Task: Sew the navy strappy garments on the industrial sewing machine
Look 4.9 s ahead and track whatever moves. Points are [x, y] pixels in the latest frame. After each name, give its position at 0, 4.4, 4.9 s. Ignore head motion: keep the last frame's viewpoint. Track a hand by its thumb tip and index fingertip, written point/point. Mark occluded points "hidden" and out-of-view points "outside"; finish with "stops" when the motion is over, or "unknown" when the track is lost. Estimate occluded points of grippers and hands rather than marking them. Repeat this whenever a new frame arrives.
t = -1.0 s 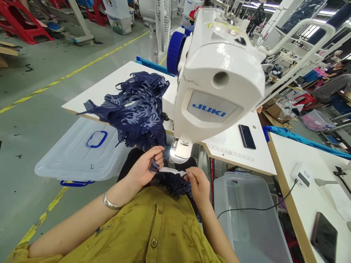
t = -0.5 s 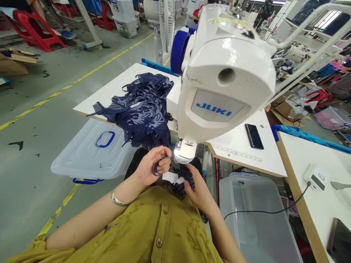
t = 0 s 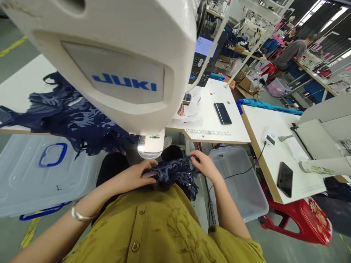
bundle of navy strappy garments: [174, 174] [226, 178] [245, 189]
left hand: [155, 180]/[157, 166] [222, 152]/[242, 151] [246, 178]/[247, 158]

